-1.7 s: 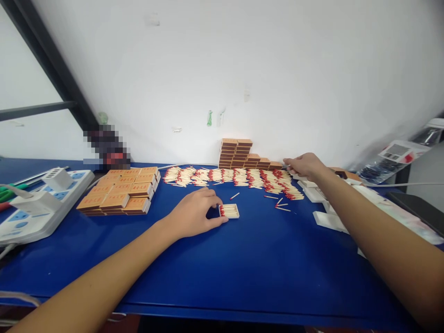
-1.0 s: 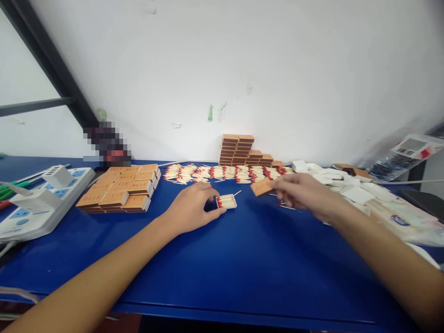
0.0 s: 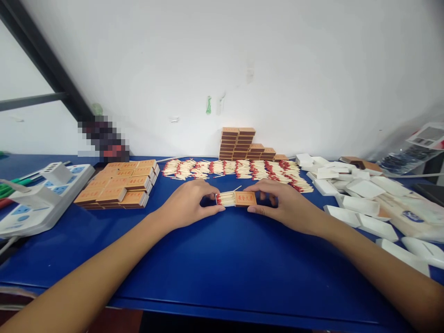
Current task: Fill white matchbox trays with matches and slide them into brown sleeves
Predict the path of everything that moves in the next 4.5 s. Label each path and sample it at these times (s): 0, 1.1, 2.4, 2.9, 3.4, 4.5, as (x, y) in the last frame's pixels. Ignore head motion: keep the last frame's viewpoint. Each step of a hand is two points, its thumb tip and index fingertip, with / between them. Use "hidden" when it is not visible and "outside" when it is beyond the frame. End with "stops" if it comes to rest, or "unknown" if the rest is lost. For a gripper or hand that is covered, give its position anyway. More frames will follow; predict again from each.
brown matchbox sleeve: (246, 198) (248, 198) (236, 223) (220, 202) (126, 200) (133, 193)
left hand: (222, 208)/(219, 202) (225, 210)/(223, 198) (237, 250)/(227, 207) (217, 219)/(221, 201) (119, 208)/(122, 196) (223, 195)/(221, 198)
right hand: (246, 206)/(242, 195) (246, 205)/(243, 193) (236, 233)/(228, 212) (244, 227)/(238, 201) (253, 209)/(249, 197) unknown

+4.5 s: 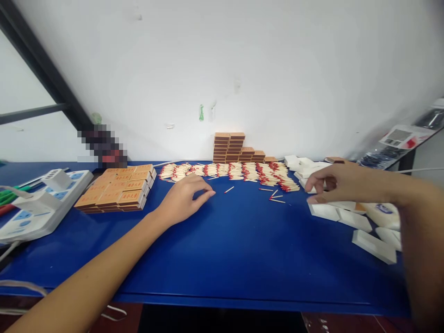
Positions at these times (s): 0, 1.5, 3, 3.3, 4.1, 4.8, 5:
white matchbox tray: hidden (244, 213) (235, 209) (235, 209) (234, 209) (230, 206) (230, 207)
small bunch of matches: (277, 197) (256, 200) hidden hidden hidden hidden hidden
left hand: (213, 194)/(212, 197) (248, 229)/(238, 210) (229, 216)/(230, 207) (228, 217)/(229, 207) (229, 216)/(228, 209) (225, 213)/(224, 207) (225, 213)/(224, 207)

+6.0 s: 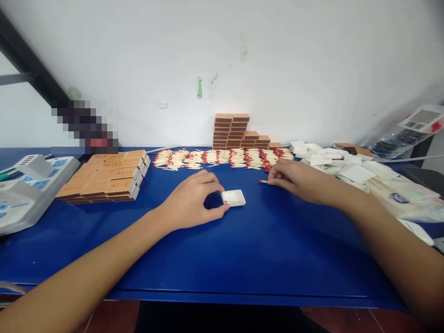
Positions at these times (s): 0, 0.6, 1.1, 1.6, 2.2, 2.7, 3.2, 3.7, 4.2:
small bunch of matches: (266, 182) (236, 200) hidden hidden hidden hidden hidden hidden hidden
small bunch of matches: hidden hidden hidden (272, 172) (271, 174) (271, 175) (238, 194) hidden hidden
right hand: (265, 179)/(273, 184) (239, 197)/(242, 203) (280, 170)/(282, 174) (272, 172)/(278, 175) (269, 174)/(278, 177) (268, 175)/(277, 180) (242, 191)/(246, 196) (258, 178)/(260, 183) (274, 173)/(277, 175)

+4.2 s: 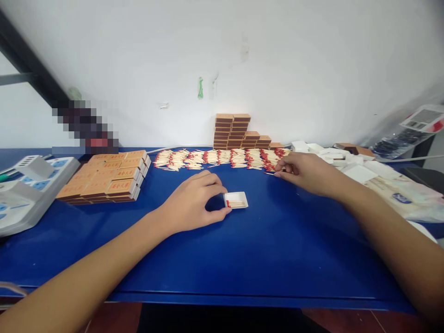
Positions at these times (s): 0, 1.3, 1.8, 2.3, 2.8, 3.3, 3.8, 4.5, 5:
small bunch of matches: hidden hidden hidden (280, 176) (272, 178) (264, 180) (264, 186) (250, 188) (238, 198)
right hand: (276, 173)/(279, 175) (282, 171)/(285, 175) (275, 172)/(278, 175) (275, 167)/(279, 171) (271, 179)/(275, 181) (260, 180)/(273, 185) (262, 184)/(272, 188) (253, 187)/(258, 192) (246, 194)/(249, 197)

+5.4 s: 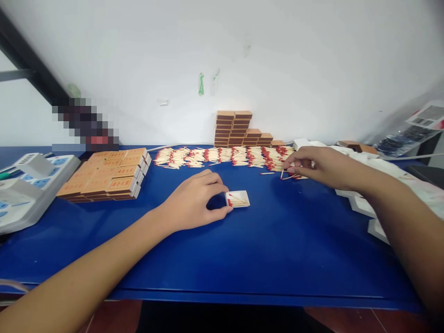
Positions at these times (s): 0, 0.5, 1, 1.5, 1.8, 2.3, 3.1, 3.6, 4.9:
small bunch of matches: (268, 173) (273, 173) (268, 176) (240, 197) (240, 197) hidden hidden hidden hidden
right hand: (285, 167)/(287, 173) (278, 172)/(283, 177) (267, 174)/(273, 177) (244, 192)/(245, 197) (242, 196)/(245, 199) (282, 170)/(286, 172) (243, 194)/(244, 198) (310, 186)/(318, 183) (297, 184)/(305, 186)

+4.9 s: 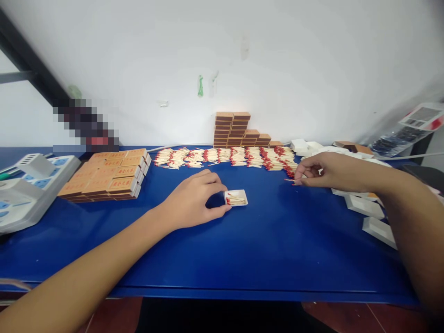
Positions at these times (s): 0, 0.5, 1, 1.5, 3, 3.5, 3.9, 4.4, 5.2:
small bunch of matches: (292, 180) (263, 185) (263, 186) (237, 197) hidden hidden hidden hidden hidden
red-tipped match: hidden hidden hidden (301, 184) (283, 188) (273, 190) (241, 197) hidden hidden
right hand: (293, 183)/(300, 185) (259, 189)/(266, 191) (260, 187)/(271, 190) (240, 195)/(243, 200) (280, 194)/(290, 193) (270, 192)/(282, 195) (241, 198)/(248, 201) (245, 197)/(247, 202) (244, 197)/(247, 203)

